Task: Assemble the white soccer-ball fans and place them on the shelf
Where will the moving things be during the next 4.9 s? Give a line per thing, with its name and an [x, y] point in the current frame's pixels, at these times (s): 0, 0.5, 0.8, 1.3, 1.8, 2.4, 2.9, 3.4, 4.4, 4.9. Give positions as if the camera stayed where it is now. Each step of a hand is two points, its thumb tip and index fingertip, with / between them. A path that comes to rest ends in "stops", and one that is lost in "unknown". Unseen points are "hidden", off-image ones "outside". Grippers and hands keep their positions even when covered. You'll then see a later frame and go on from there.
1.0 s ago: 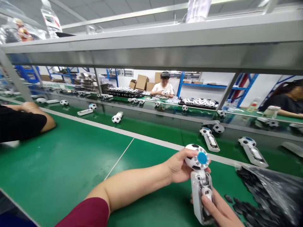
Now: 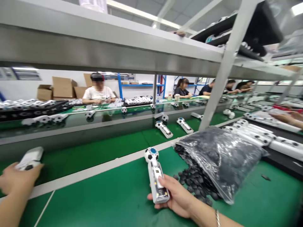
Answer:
white soccer-ball fan: [156, 177] [161, 171] [164, 165] [162, 165] [161, 164] [160, 166] [161, 166] [158, 171] [159, 172] [155, 162]
white soccer-ball fan: [44, 177] [81, 167] [132, 171] [126, 183] [139, 192] [140, 191] [143, 192] [144, 196] [134, 202] [122, 193]
right hand: [159, 176]/[155, 180] [164, 170]/[157, 173] [168, 168]/[160, 167] [165, 173]/[160, 168] [164, 174]/[159, 167] [164, 174]/[158, 169] [165, 177]/[159, 169] [161, 183]/[155, 172] [161, 177]/[155, 172] unknown

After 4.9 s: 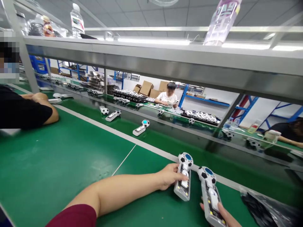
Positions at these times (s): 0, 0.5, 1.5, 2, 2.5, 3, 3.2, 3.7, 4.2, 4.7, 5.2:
white soccer-ball fan: [211, 183] [208, 173] [236, 158] stops
white soccer-ball fan: [184, 176] [161, 135] [200, 144] stops
white soccer-ball fan: [141, 127] [141, 127] [214, 157] outside [239, 195] [211, 185] [210, 180] [236, 188] [239, 192] [239, 189] [236, 190]
white soccer-ball fan: [113, 115] [113, 115] [113, 115] [113, 115] [113, 115] [113, 115] [146, 125] [209, 153] [222, 170] [227, 171] [227, 174]
left hand: [190, 181]/[188, 171] [164, 134]/[162, 132] [189, 163]/[199, 158] outside/[236, 203] [204, 200]/[195, 162] [144, 127]/[137, 124] [145, 127]/[142, 127] [185, 149]/[188, 153] [193, 172]/[192, 164] [195, 175]/[195, 165] [193, 172]/[195, 168]

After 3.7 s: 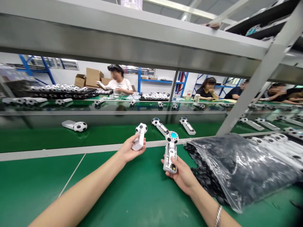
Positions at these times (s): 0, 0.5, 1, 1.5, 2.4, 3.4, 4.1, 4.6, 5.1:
white soccer-ball fan: [171, 152] [174, 152] [174, 150] [173, 150] [169, 151] [171, 150] [157, 129] [195, 127] [195, 127]
white soccer-ball fan: [140, 137] [153, 148] [156, 146] [156, 148] [157, 151] [132, 141] [94, 124] [139, 125] [139, 125]
white soccer-ball fan: [75, 126] [75, 126] [75, 126] [75, 126] [75, 126] [75, 126] [75, 126] [142, 124] [144, 128]
left hand: [140, 134]/[144, 136] [150, 151]/[149, 144] [151, 152]/[151, 143] [150, 151]/[152, 146] [155, 157]/[157, 148] [138, 145]/[139, 140] [101, 124]/[94, 120] [136, 126]/[139, 121] [145, 131]/[142, 129]
right hand: [172, 156]/[169, 153] [172, 158]/[170, 152] [172, 158]/[170, 151] [172, 158]/[169, 151] [170, 159]/[166, 153] [172, 156]/[170, 152] [159, 128]/[158, 128] [159, 156]/[156, 150] [168, 156]/[165, 152]

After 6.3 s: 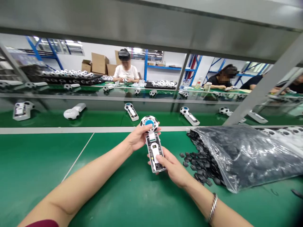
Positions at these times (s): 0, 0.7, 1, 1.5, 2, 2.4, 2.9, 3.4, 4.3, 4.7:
white soccer-ball fan: [153, 144] [165, 136] [169, 134] [157, 131] [147, 115] [154, 114] stops
white soccer-ball fan: [75, 112] [75, 112] [75, 112] [77, 107] [82, 107] [97, 106] [155, 158] [166, 151] [162, 150] [163, 150]
left hand: [154, 125]/[157, 123] [134, 112]/[131, 112] [107, 112]/[89, 111] [103, 113]/[93, 109] [108, 119]/[103, 110] [118, 116]/[112, 109] [143, 169]/[156, 147] [172, 159]/[163, 143] [169, 160]/[168, 139] [171, 158]/[169, 140]
right hand: [156, 154]/[152, 150] [170, 143]/[163, 141] [172, 139]/[166, 139] [155, 131]/[151, 134] [143, 117]/[146, 119] [184, 147]/[184, 142] [193, 150]/[192, 145] [189, 150]/[188, 149] [174, 153]/[172, 152] [169, 155]/[171, 149]

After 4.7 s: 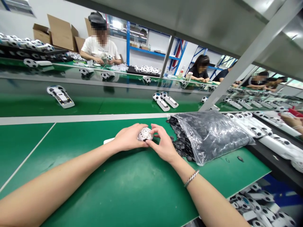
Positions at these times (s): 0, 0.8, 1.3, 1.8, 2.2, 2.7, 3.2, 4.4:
white soccer-ball fan: [140, 136] [139, 135] [138, 131] [138, 132] [138, 132] [140, 132] [141, 131] [145, 133]
small black plastic patch: [147, 141] [145, 138] [139, 137] [140, 137] [139, 137] [140, 138] hidden hidden
small black plastic patch: hidden hidden [156, 136] [153, 146] [155, 135] [148, 141] [147, 139] hidden
left hand: [149, 144]/[149, 127] [140, 140]/[151, 127] [134, 134]/[148, 127] [136, 133]/[148, 127] [141, 144]/[148, 128] [151, 146]/[150, 131] [148, 146]/[149, 129] [144, 147]/[152, 133]
right hand: [148, 141]/[150, 135] [164, 137]/[164, 138] [157, 135]/[157, 134] [153, 149]/[152, 144] [157, 137]/[154, 136] [149, 142]/[152, 134] [166, 129]/[167, 127] [157, 138]/[154, 137]

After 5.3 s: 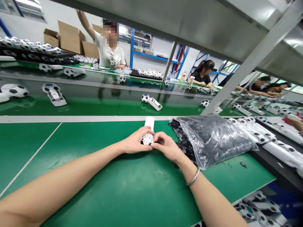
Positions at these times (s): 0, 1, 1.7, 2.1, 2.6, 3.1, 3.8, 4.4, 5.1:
white soccer-ball fan: [148, 134] [147, 132] [150, 139] [150, 139] [151, 139] [150, 139] [152, 139] [138, 136] [132, 109]
white soccer-ball fan: [10, 93] [10, 93] [10, 93] [10, 93] [10, 93] [10, 93] [10, 93] [10, 93] [95, 98]
left hand: [150, 149]/[155, 136] [149, 147]/[150, 132] [144, 150]/[152, 138] [144, 150]/[152, 139] [145, 151]/[153, 139] [147, 149]/[153, 138] [147, 151]/[153, 140] [133, 123]/[136, 131] [112, 104]/[110, 102]
right hand: [151, 145]/[155, 142] [163, 150]/[163, 147] [154, 143]/[152, 143] [154, 143]/[149, 141] [154, 146]/[151, 145] [149, 145]/[149, 145] [148, 146]/[151, 146] [151, 145]/[149, 131] [134, 111]/[135, 114]

